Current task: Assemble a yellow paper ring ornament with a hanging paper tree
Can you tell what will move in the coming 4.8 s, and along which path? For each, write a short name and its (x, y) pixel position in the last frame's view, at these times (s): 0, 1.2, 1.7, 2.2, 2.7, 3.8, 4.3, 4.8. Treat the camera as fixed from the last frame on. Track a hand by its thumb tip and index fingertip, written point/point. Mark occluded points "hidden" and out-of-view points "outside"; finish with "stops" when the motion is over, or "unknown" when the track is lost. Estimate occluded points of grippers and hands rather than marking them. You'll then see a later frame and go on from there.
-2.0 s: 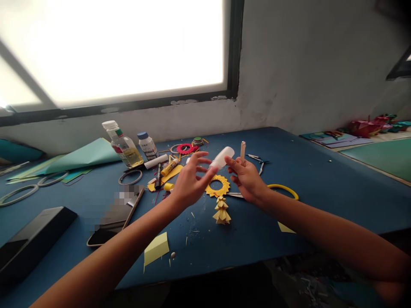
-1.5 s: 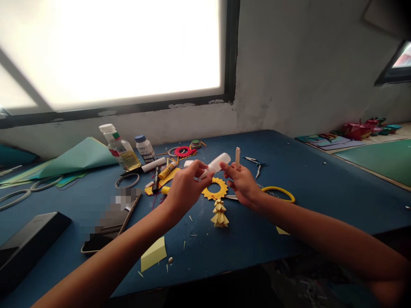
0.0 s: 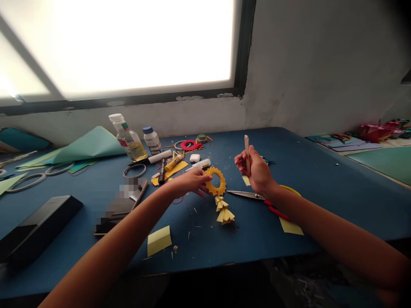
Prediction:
wooden craft stick: (247, 152) (226, 178) (225, 178) (225, 177) (225, 179) (226, 176) (224, 179) (226, 176)
yellow paper ring with hanging tree: (215, 181) (199, 167) stops
left hand: (218, 178)/(209, 180) (199, 168)/(194, 167) (199, 168)/(194, 167) (199, 168)/(193, 168) (198, 168)/(192, 168) (200, 169)/(193, 168) (198, 168)/(191, 167) (197, 167)/(190, 167)
right hand: (250, 142)/(245, 159) (227, 182)/(233, 181) (226, 182)/(233, 181) (227, 181)/(234, 180) (227, 182)/(233, 181) (227, 180)/(234, 179) (226, 183)/(233, 181) (228, 179)/(235, 178)

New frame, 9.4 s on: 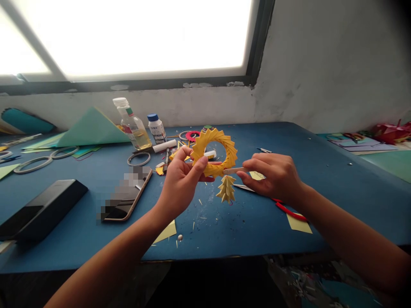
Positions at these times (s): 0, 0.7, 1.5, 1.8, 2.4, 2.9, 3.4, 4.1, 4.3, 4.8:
left hand: (209, 156)/(199, 156) (211, 157)/(199, 158) (208, 156)/(198, 156) (209, 157)/(198, 157) (209, 157)/(195, 157) (209, 157)/(195, 156) (204, 154)/(191, 153) (207, 156)/(194, 156) (205, 154)/(191, 153) (208, 157)/(195, 156)

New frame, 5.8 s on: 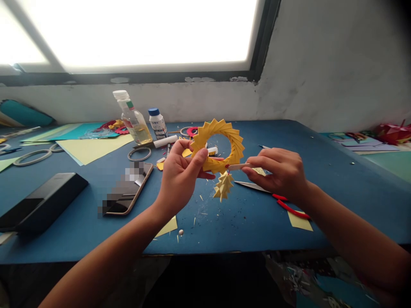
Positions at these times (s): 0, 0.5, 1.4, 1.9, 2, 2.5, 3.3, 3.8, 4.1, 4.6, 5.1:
wooden craft stick: (241, 166) (243, 163) (243, 162) (247, 159) (244, 162) stops
right hand: (242, 170)/(248, 168) (245, 167)/(250, 166) (244, 165)/(249, 166) (247, 163)/(253, 164) (245, 165)/(252, 166) stops

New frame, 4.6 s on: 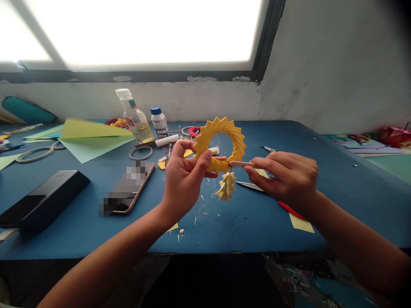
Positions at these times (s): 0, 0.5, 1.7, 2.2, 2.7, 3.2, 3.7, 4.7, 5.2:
wooden craft stick: (244, 163) (245, 164) (244, 169) (245, 166) (245, 165) (243, 173) stops
yellow paper ring with hanging tree: (220, 145) (222, 144) (226, 146) (229, 144) (228, 142) (225, 141) (228, 144) (225, 143) (222, 140)
right hand: (246, 169)/(253, 166) (247, 168)/(252, 168) (245, 172)/(250, 178) (247, 170)/(249, 177) (246, 170)/(251, 175) stops

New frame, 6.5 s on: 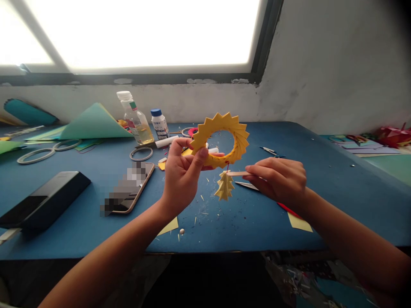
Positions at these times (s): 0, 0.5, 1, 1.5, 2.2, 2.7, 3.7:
wooden craft stick: (241, 174) (240, 170) (240, 171) (239, 171) (241, 172) (250, 164) (241, 165)
right hand: (246, 176)/(247, 173) (244, 173)/(245, 171) (242, 174)/(243, 170) (242, 175)/(242, 167) (243, 174)/(242, 171) (252, 168)/(250, 161) (248, 169)/(242, 169)

